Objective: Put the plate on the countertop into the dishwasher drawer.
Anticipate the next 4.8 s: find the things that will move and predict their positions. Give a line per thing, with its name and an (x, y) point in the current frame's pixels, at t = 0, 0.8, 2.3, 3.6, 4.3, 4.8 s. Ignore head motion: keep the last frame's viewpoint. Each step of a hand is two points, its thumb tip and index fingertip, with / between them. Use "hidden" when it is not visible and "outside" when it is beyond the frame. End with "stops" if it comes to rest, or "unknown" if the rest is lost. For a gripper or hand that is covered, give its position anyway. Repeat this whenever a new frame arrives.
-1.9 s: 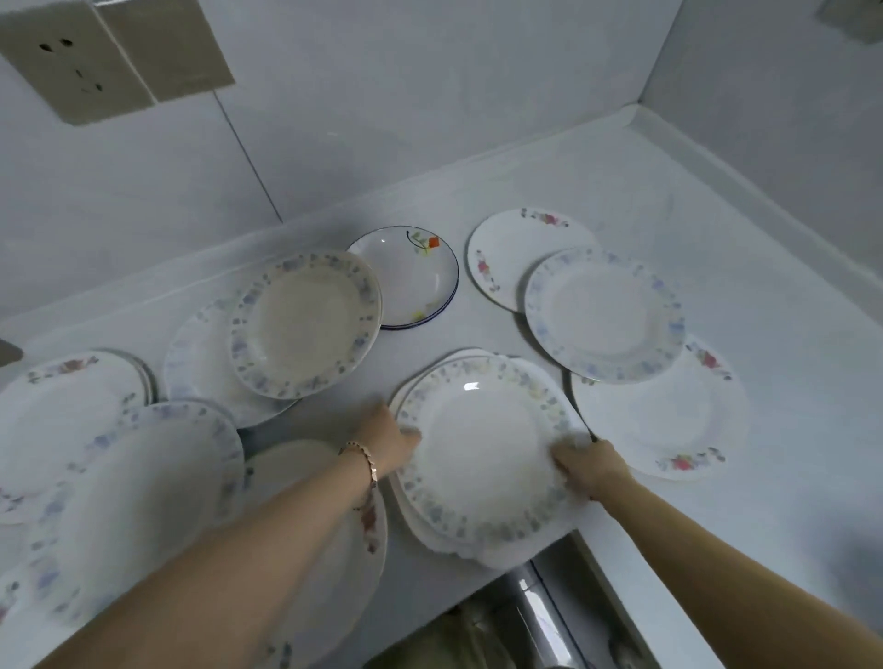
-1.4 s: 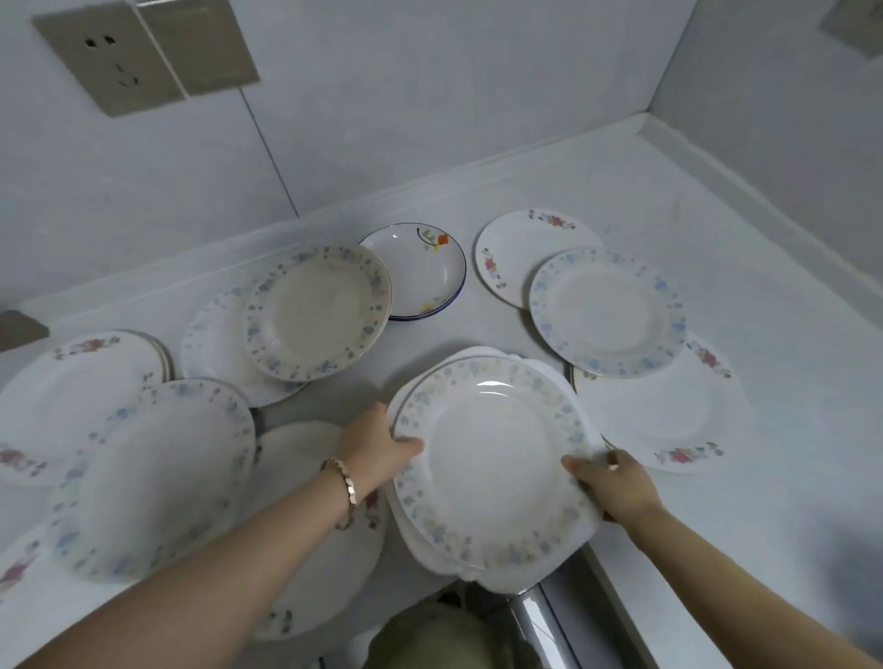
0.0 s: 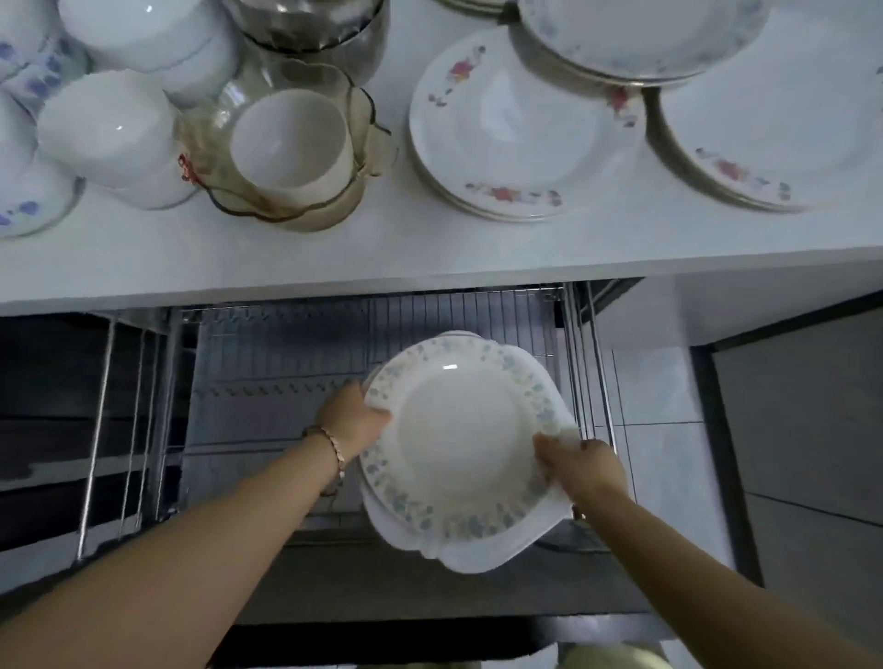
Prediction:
blue floral plate stack with scalloped dish: (462, 444) (485, 367) (497, 385) stops
blue floral plate: (642, 17) (642, 17) (642, 17) (528, 342) (481, 368) (494, 337)
left hand: (390, 410)/(381, 403) (435, 332)/(423, 312) (483, 136)/(492, 124) (428, 369)/(430, 358) (433, 377)/(423, 382) (432, 354)/(420, 337)
right hand: (533, 436)/(552, 452) (534, 396)/(544, 410) (625, 107)/(617, 122) (667, 376)/(657, 320) (542, 408)/(560, 389) (552, 374)/(565, 366)

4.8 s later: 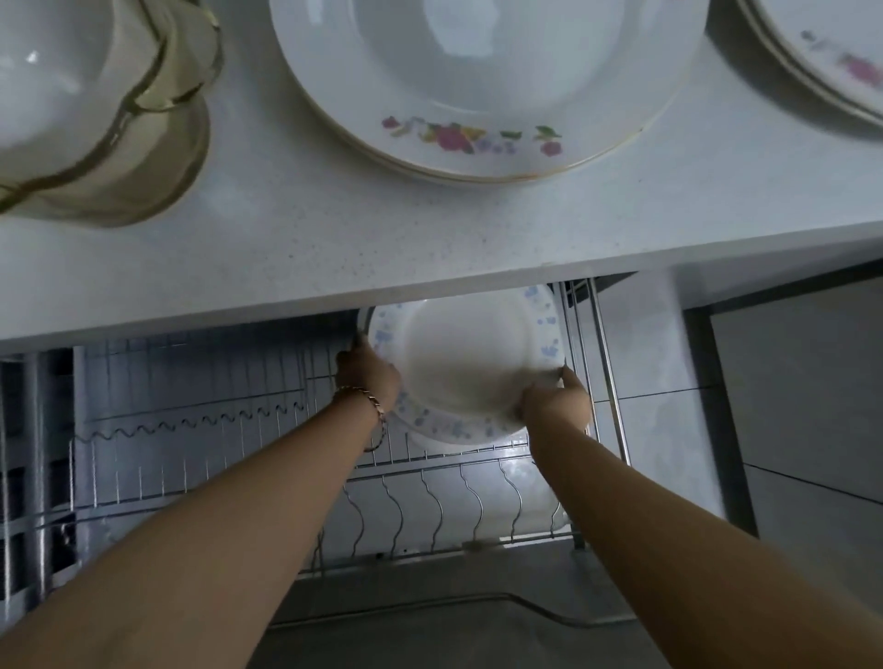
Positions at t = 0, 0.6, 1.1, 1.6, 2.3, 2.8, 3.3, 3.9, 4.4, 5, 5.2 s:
stack of pink floral plates: (490, 69) (490, 69) (490, 69) (512, 70) (487, 588) (457, 383) (468, 365) (464, 356) (473, 387) stops
stack of pink floral plates: (828, 48) (828, 48) (828, 48) (828, 48) (828, 48) (828, 48) (828, 48) (828, 48) (828, 48) (767, 59) (762, 100)
left hand: (386, 366)/(370, 342) (401, 379)/(400, 355) (401, 41)/(372, 56) (399, 168)/(351, 129) outside/(317, 586) (379, 401)/(364, 355) (389, 366)/(372, 318) (397, 375)/(373, 331) (683, 252)/(682, 258) (797, 24)/outside (783, 72)/(703, 30)
right hand: (544, 380)/(558, 364) (532, 392)/(536, 365) outside outside (623, 652)/(655, 573) (556, 386)/(557, 378) (541, 394)/(531, 365) (537, 387)/(545, 390) (868, 262)/(803, 249) outside outside

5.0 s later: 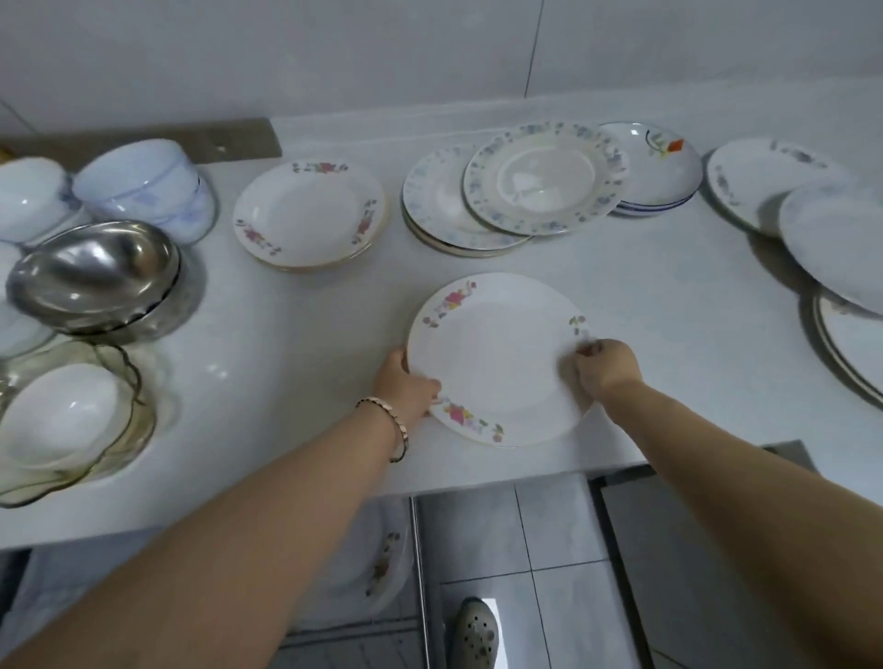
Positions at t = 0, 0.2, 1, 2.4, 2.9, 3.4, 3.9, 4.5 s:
stack of pink floral plates: (502, 357) (495, 384) outside (343, 540) (361, 556) stops
left hand: (437, 387)/(425, 359) (423, 414)/(405, 382) outside (267, 590)/(267, 575) (358, 562)/(357, 588) (608, 347)/(633, 370) (529, 223)/(543, 223) (481, 209)/(469, 213)
right hand: (583, 355)/(580, 366) (582, 384)/(579, 400) outside (372, 598)/(388, 588) (479, 608)/(502, 596) (843, 366)/(796, 350) (699, 238)/(679, 237) (616, 175)/(609, 192)

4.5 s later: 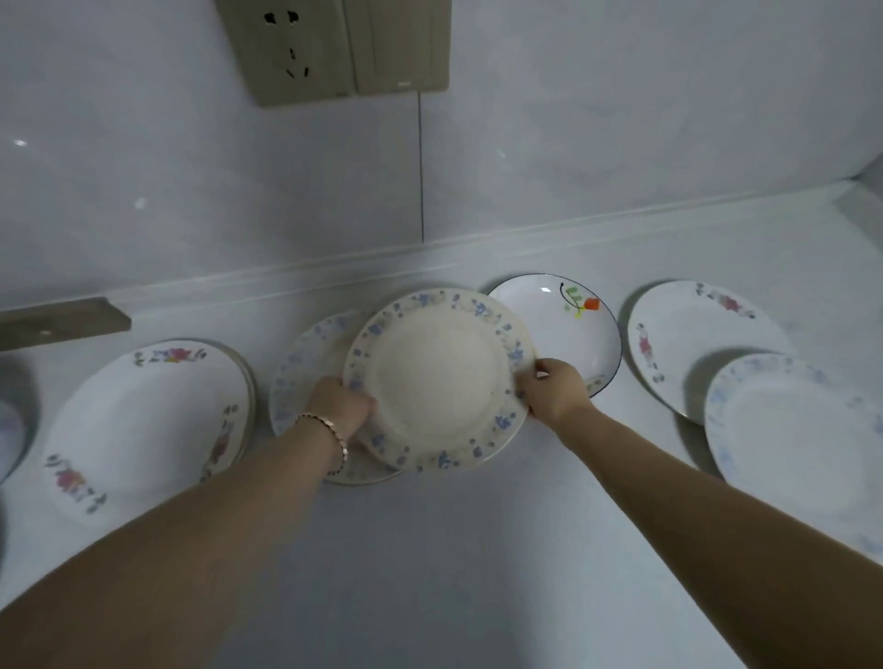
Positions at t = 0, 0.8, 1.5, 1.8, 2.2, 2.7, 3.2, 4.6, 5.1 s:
cream blue floral plate: (439, 379) outside outside outside outside outside outside stops
stack of pale blue floral plates: (310, 379) (310, 379) (310, 379) (310, 379) (310, 379) (310, 379) (310, 379) (310, 379) (361, 393)
left hand: (368, 407)/(358, 401) outside outside outside outside outside outside (284, 490)/(287, 506) (304, 435)/(305, 432)
right hand: (520, 370)/(517, 377) outside outside outside outside outside outside (462, 463)/(473, 425) (439, 408)/(435, 404)

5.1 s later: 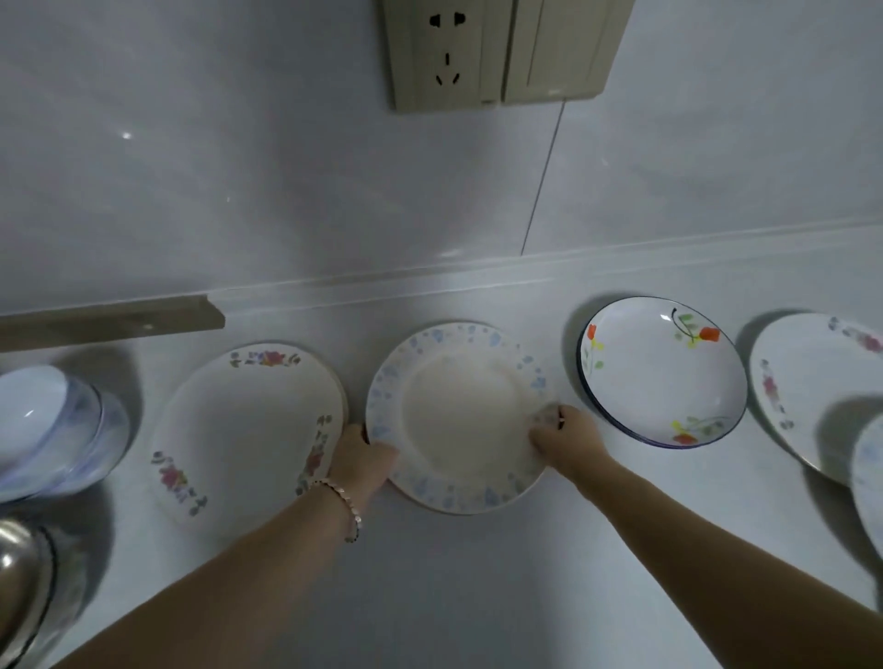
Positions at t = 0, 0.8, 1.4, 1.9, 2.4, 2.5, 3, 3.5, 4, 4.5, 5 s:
stack of pale blue floral plates: (461, 417) outside outside outside outside outside outside outside stops
left hand: (398, 454)/(394, 448) outside outside outside outside outside outside outside outside (644, 589)/(630, 558) (604, 386)/(602, 371)
right hand: (540, 438)/(532, 431) outside outside outside outside outside outside outside outside outside/(842, 600) (708, 420)/(701, 409)

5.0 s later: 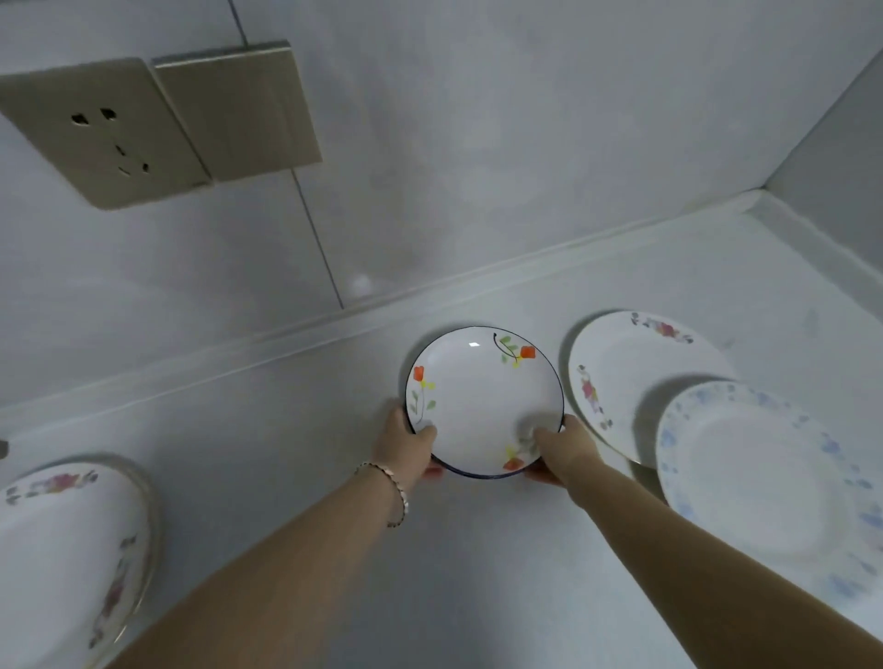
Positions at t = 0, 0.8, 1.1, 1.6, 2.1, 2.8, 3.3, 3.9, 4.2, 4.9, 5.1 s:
stack of dark-rimmed orange flower plates: (484, 401) outside outside outside outside outside outside outside hidden hidden hidden
blue floral plate: (773, 490) (773, 490) (773, 490) (773, 490) (773, 490) (773, 490) (773, 490) (773, 490) (773, 490) (758, 488) (777, 510)
left hand: (435, 427)/(433, 411) outside outside outside outside outside outside outside outside (675, 505)/(670, 473) (689, 531)/(675, 490)
right hand: (536, 438)/(535, 425) outside outside outside outside outside outside outside outside (858, 588)/(830, 566) outside/(865, 585)

